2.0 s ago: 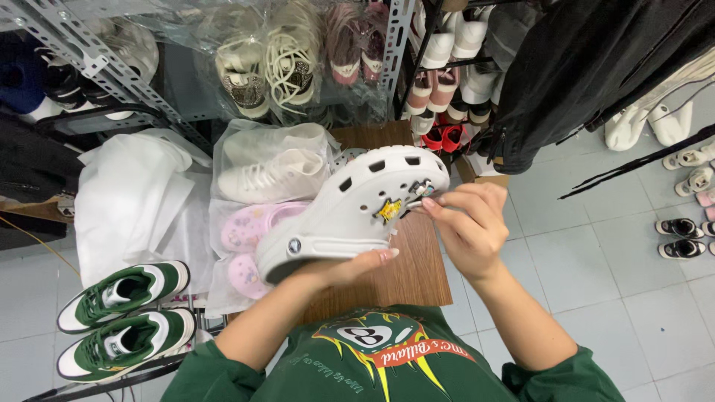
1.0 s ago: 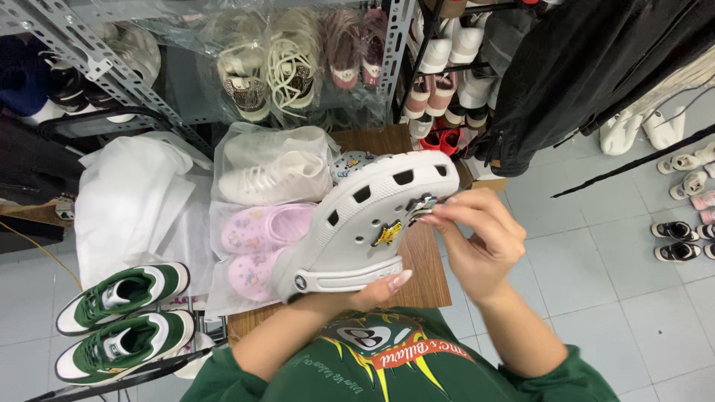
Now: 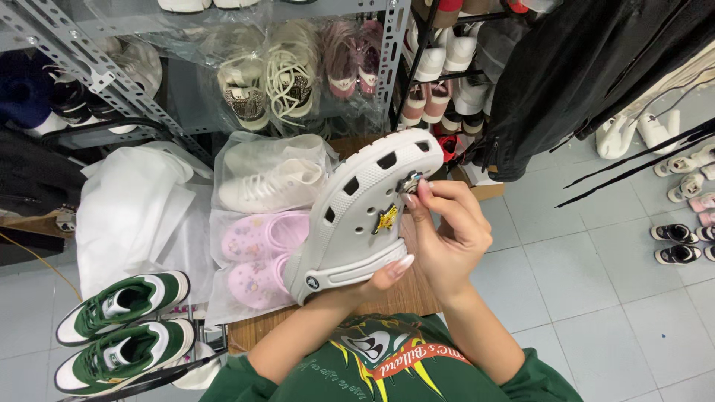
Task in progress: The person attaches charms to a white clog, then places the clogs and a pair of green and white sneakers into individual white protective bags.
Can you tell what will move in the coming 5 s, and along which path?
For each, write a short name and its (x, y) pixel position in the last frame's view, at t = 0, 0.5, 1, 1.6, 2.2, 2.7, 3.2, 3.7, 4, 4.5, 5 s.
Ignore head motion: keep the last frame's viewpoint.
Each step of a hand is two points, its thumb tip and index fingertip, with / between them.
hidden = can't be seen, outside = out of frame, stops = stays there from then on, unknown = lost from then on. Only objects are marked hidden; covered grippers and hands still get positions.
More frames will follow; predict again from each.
white clog with yellow charm: (360, 218) (354, 224) (350, 220) (338, 221) (338, 219) (333, 216) (357, 221) (359, 229) (364, 220) (360, 210) (364, 219)
white letter charm: (411, 188) (421, 219) (410, 207) (399, 215) (398, 225) (393, 218) (415, 202) (423, 198) (426, 202) (432, 222) (422, 210)
left hand: (409, 271)/(407, 214) (396, 281)/(394, 236) (384, 261)/(381, 241) (373, 258)/(368, 233) (360, 252)/(366, 233) (365, 256)/(362, 233) (395, 257)/(393, 257) (412, 264)/(410, 240) (395, 258)/(400, 243) (380, 232)/(390, 233) (387, 256)/(395, 249)
right hand: (410, 197)/(417, 192) (426, 220)/(467, 189) (414, 207)/(440, 179) (407, 218)/(411, 197) (404, 225)/(409, 211) (399, 219)/(407, 206) (415, 210)/(426, 200) (420, 211)/(425, 200) (425, 216)/(436, 197) (434, 231)/(445, 212) (430, 220)/(437, 208)

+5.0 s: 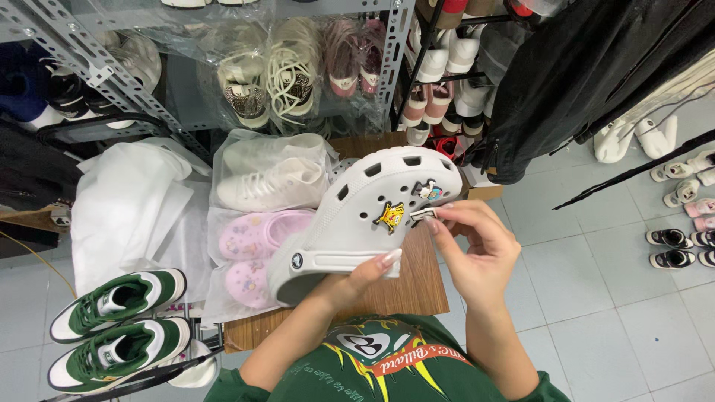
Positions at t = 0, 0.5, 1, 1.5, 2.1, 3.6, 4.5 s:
white clog with yellow charm: (363, 221) (359, 220) (351, 224) (337, 230) (339, 234) (360, 219) (356, 218)
white letter charm: (423, 214) (427, 216) (431, 231) hidden hidden hidden hidden
left hand: (386, 259)/(393, 252) (380, 265)/(386, 251) (375, 260)/(386, 253) (371, 246)/(381, 235) (378, 260)/(388, 247) (339, 224)/(361, 207) (340, 219)/(364, 202)
right hand: (431, 225)/(438, 212) (431, 226)/(438, 219) (432, 241)/(449, 230) (409, 244)/(390, 207) (387, 233)/(389, 214) (412, 204)/(424, 174) (393, 218)/(392, 200)

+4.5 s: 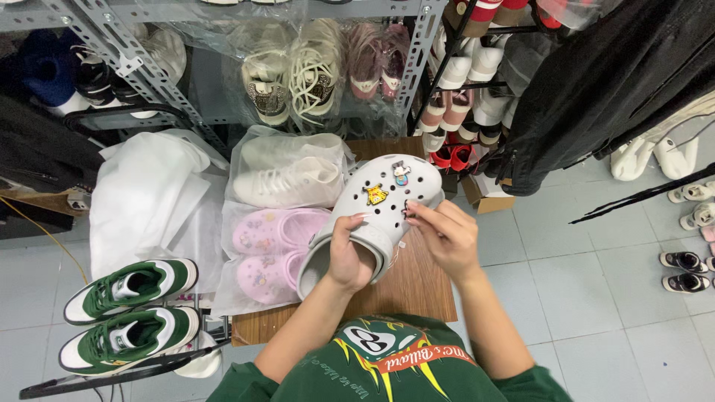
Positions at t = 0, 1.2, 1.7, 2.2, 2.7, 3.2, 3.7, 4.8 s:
white clog with yellow charm: (372, 218) (381, 212) (378, 219) (380, 217) (375, 223) (373, 231) (372, 228) (362, 229)
white letter charm: hidden hidden hidden (472, 213) (475, 207) (477, 202) (480, 196) (418, 216)
left hand: (356, 218)/(381, 202) (360, 213)/(385, 198) (377, 211)/(406, 204) (377, 213)/(398, 204) (379, 226)/(399, 218) (386, 247)/(398, 246) (375, 242)/(388, 242) (383, 262)/(392, 256)
right hand: (411, 220)/(412, 201) (425, 217)/(425, 203) (452, 233)/(427, 218) (476, 217)/(480, 192) (455, 216)/(458, 186) (428, 208)/(441, 183) (470, 200)/(478, 169) (424, 228)/(432, 214)

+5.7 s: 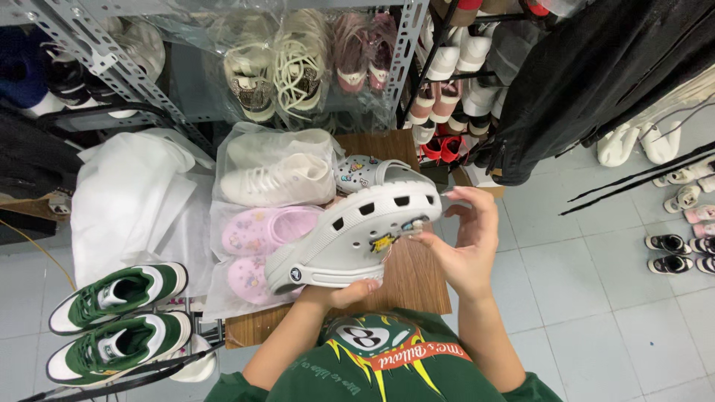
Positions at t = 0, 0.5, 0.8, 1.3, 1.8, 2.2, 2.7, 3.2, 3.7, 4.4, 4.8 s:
white clog with yellow charm: (352, 240) (345, 238) (340, 222) (328, 238) (333, 235) (331, 229) (344, 226) (334, 235) (340, 230) (348, 222) (345, 219)
white letter charm: (411, 231) (420, 238) (414, 228) (393, 246) (388, 243) (394, 233) (406, 238) (395, 255) (399, 248) (407, 243) (401, 240)
left hand: (372, 284)/(373, 262) (362, 285)/(365, 263) (357, 271)/(359, 247) (349, 275)/(348, 259) (351, 261)/(351, 271) (362, 259)/(360, 259) (371, 264)/(370, 241) (360, 258)/(364, 251) (371, 261)/(375, 241) (365, 253)/(368, 249) (355, 250)/(358, 257)
right hand: (414, 235)/(445, 201) (420, 237)/(437, 217) (414, 227)/(433, 209) (394, 249)/(398, 230) (391, 241)/(396, 235) (398, 239)/(400, 223) (408, 241)/(420, 222) (401, 262)/(402, 245) (402, 253)/(406, 235) (406, 244)/(412, 230) (406, 244)/(409, 230)

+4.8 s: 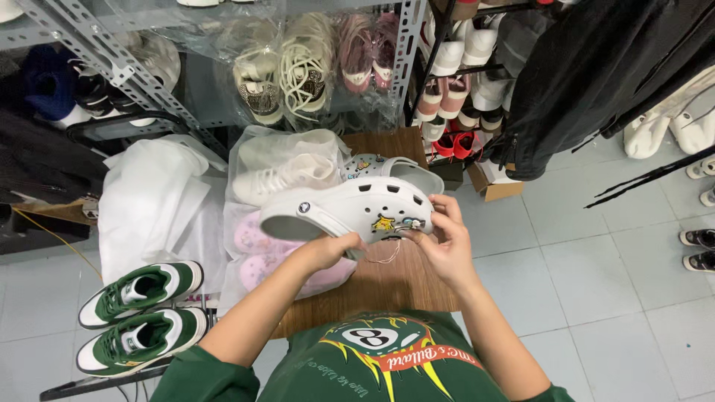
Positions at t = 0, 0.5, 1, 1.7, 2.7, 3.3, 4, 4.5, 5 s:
white clog with yellow charm: (349, 210) (347, 211) (346, 214) (367, 221) (365, 232) (366, 222) (456, 209) (419, 229) (415, 225)
white letter charm: (403, 229) (409, 224) (404, 225) (422, 222) (417, 221) (414, 251) (441, 248) (395, 240) (386, 213)
left hand: (359, 241)/(364, 248) (366, 247)/(367, 245) (365, 240)/(371, 240) (369, 221)/(385, 221) (366, 226)/(374, 218) (391, 206)/(394, 211) (420, 249)/(412, 231) (387, 231)/(384, 214) (369, 200)/(367, 192)
right hand: (409, 233)/(411, 218) (408, 225)/(410, 208) (407, 227)/(409, 213) (424, 221)/(424, 203) (432, 202)/(427, 194) (414, 231)/(410, 202) (452, 250)/(454, 231) (449, 244)/(442, 217) (435, 215)/(428, 203)

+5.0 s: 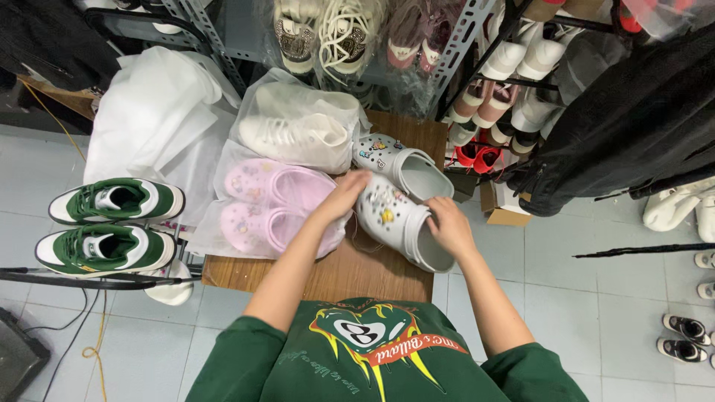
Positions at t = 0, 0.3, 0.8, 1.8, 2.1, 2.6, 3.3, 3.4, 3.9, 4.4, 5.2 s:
white clog with yellow charm: (402, 222) (387, 224) (389, 234) (345, 235) (351, 237) stops
white clog with assorted charms: (402, 165) (401, 170) (419, 201) (367, 208) (374, 210) stops
white letter charm: (377, 200) (359, 201) (374, 193) (305, 184) (294, 179) (294, 179) (294, 179) hidden hidden hidden hidden
white protective bag: (151, 114) (151, 114) (151, 114) (127, 109) (107, 89) (47, 73) (126, 93) (149, 110) (337, 142) (427, 151) (400, 75)
left hand: (367, 183)/(368, 176) (351, 221)/(337, 201) (374, 231)/(352, 203) (157, 148)/(144, 141) (130, 115)/(128, 119) (44, 62)/(52, 77) (195, 147)/(201, 144) (218, 136)/(231, 136) (299, 207)/(308, 161) (378, 230)/(390, 188) (392, 178)/(391, 172)
right hand: (426, 220)/(424, 206) (405, 211)/(410, 200) (403, 226)/(415, 214) (314, 223)/(329, 215) (217, 182)/(222, 177) (150, 106)/(163, 105) (288, 135)/(299, 139) (288, 167)/(303, 173) (440, 168)/(441, 166) (500, 155)/(490, 134) (430, 192)/(433, 178)

